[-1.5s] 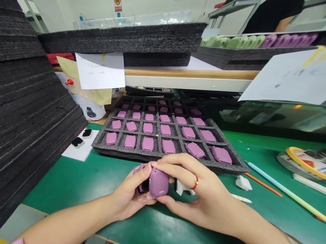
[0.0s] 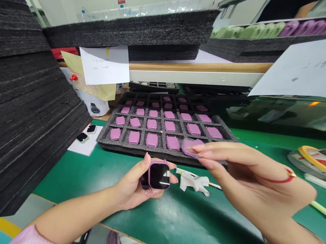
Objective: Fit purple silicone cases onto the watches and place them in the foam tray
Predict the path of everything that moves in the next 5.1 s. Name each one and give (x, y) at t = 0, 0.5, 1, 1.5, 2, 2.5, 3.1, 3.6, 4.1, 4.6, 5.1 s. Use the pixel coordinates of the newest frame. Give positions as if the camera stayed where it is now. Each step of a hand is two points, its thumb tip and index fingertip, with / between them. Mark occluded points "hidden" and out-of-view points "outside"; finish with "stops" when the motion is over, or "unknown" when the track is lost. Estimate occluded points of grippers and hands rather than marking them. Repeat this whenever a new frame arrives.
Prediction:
purple smartwatch: (159, 176) (160, 176) (160, 178) (194, 141) (192, 143) (191, 145) (191, 145) (191, 145) (191, 145) (191, 145) hidden
purple smartwatch: (145, 180) (146, 180) (145, 178) (149, 169) (160, 184) (162, 178) (161, 176) (159, 176) (158, 176) (158, 181) (195, 138)
clear screen film: (191, 147) (161, 176) hidden hidden hidden hidden hidden hidden hidden hidden hidden
clear screen film: hidden hidden hidden hidden (160, 184) (163, 178) (177, 151) (180, 148) (159, 175) hidden hidden
left hand: (152, 152)/(173, 166) (153, 153)/(172, 170) (155, 153)/(165, 171) (171, 169)/(163, 167) (166, 157)/(173, 191) (158, 154)/(172, 180) (155, 151)/(175, 169) (152, 150)/(173, 167) (151, 152)/(171, 168) (153, 151)/(168, 171) (161, 152)/(164, 173)
right hand: (197, 157)/(199, 155) (182, 200)/(163, 191) (158, 185)/(157, 163) (187, 151)/(188, 134) (174, 183)/(177, 166) (163, 193)/(167, 182) (188, 148)/(192, 157) (191, 160)/(189, 160) (177, 198)/(158, 193) (157, 191)/(158, 164) (190, 145)/(190, 129)

